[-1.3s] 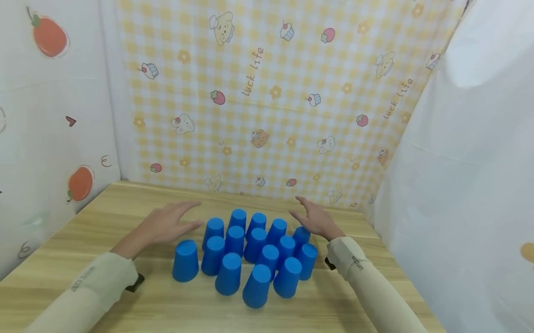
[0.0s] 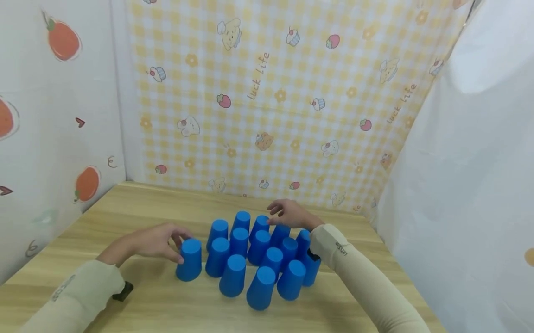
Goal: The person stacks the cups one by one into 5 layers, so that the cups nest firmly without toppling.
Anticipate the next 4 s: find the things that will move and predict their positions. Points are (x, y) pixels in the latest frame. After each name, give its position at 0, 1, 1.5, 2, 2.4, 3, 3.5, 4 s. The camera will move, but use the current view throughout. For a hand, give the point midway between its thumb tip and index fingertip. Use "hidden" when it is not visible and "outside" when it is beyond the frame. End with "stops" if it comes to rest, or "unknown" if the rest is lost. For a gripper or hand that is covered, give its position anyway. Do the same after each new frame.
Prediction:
blue plastic cup: (189, 260) (201, 213) (216, 208) (226, 206) (230, 208) stops
blue plastic cup: (260, 227) (260, 227) (260, 226) (261, 226) (261, 225) (262, 219) (264, 214) (260, 209)
left hand: (186, 253) (195, 207) (212, 203) (224, 203) (227, 203) (219, 201) (216, 207) (219, 219)
right hand: (264, 217) (259, 221) (260, 222) (260, 222) (261, 222) (263, 214) (264, 205) (258, 200)

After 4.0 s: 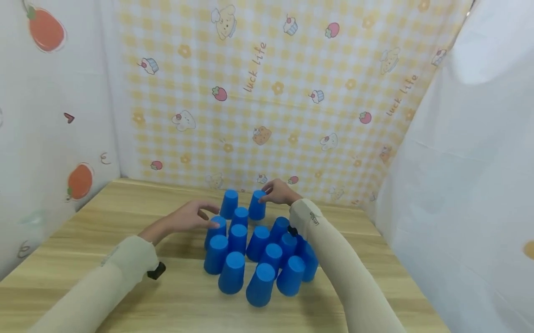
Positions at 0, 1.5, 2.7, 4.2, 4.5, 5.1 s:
blue plastic cup: (239, 219) (239, 219) (239, 219) (240, 220) (243, 216) (250, 211)
right hand: (256, 197) (248, 200) (250, 198) (239, 218) (242, 212) (250, 203)

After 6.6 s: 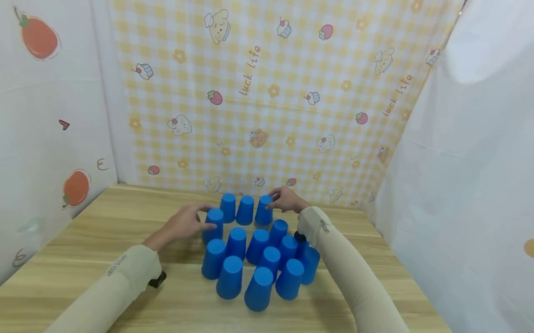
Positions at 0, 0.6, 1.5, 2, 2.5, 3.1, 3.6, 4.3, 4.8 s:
blue plastic cup: (214, 226) (209, 216) (208, 208) stops
left hand: (211, 218) (205, 209) (204, 200) (203, 199) (203, 198) (204, 201) (199, 205) (206, 214) (219, 227)
right hand: (263, 203) (263, 205) (263, 206) (268, 202) (268, 202) (276, 211) (278, 213) (278, 224) (278, 226)

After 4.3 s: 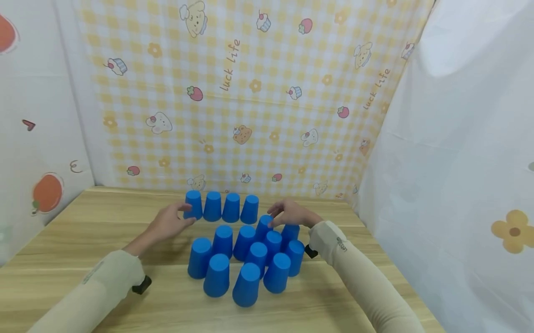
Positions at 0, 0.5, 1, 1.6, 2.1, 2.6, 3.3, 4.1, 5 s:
blue plastic cup: (264, 228) (264, 228) (263, 228) (266, 223) (269, 218) (270, 215) (267, 213) stops
left hand: (189, 213) (203, 226) (206, 243) (201, 250) stops
right hand: (264, 220) (264, 222) (263, 223) (267, 215) (270, 210) (271, 208) stops

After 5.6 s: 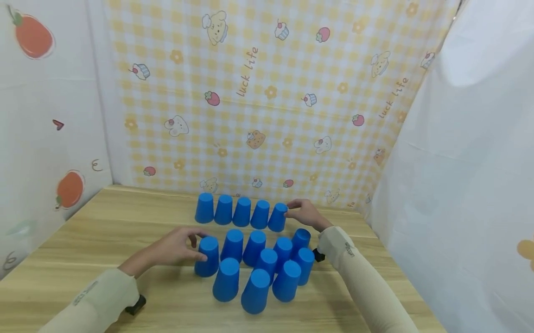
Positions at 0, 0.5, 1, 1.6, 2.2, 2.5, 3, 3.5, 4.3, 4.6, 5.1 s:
blue plastic cup: (207, 257) (208, 244) (210, 233) (213, 215) (219, 198) (219, 192) (219, 187) stops
left hand: (205, 249) (205, 235) (206, 222) (209, 205) (214, 188) (215, 182) (214, 178) (213, 177) (212, 176) (210, 177) (209, 184)
right hand: (283, 211) (286, 214) (286, 215) (282, 224) (272, 234) (268, 236) (264, 238) (262, 239) (259, 236) stops

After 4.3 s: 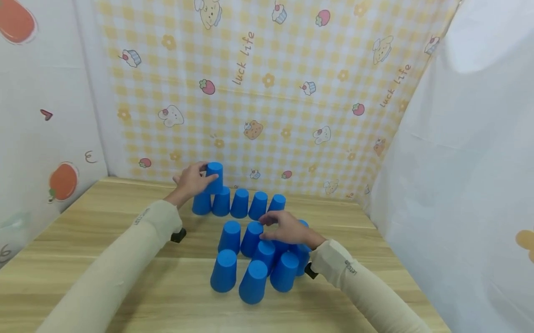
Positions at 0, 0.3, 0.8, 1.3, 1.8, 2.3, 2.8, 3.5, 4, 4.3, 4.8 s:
blue plastic cup: (252, 239) (252, 239) (252, 239) (252, 239) (251, 239) (252, 239) (255, 232) (258, 220) (261, 216) (262, 215) (261, 207)
blue plastic cup: (230, 237) (230, 237) (230, 237) (230, 237) (230, 237) (230, 238) (230, 238) (231, 216) (232, 203) (234, 199) (233, 192)
left hand: (208, 168) (206, 170) (205, 176) (210, 189) (225, 215) (229, 228) (227, 233) (227, 208) (229, 195) (231, 192) (230, 184)
right hand: (256, 229) (255, 228) (255, 228) (254, 229) (252, 230) (253, 229) (256, 222) (260, 210) (262, 206) (263, 203) (261, 195)

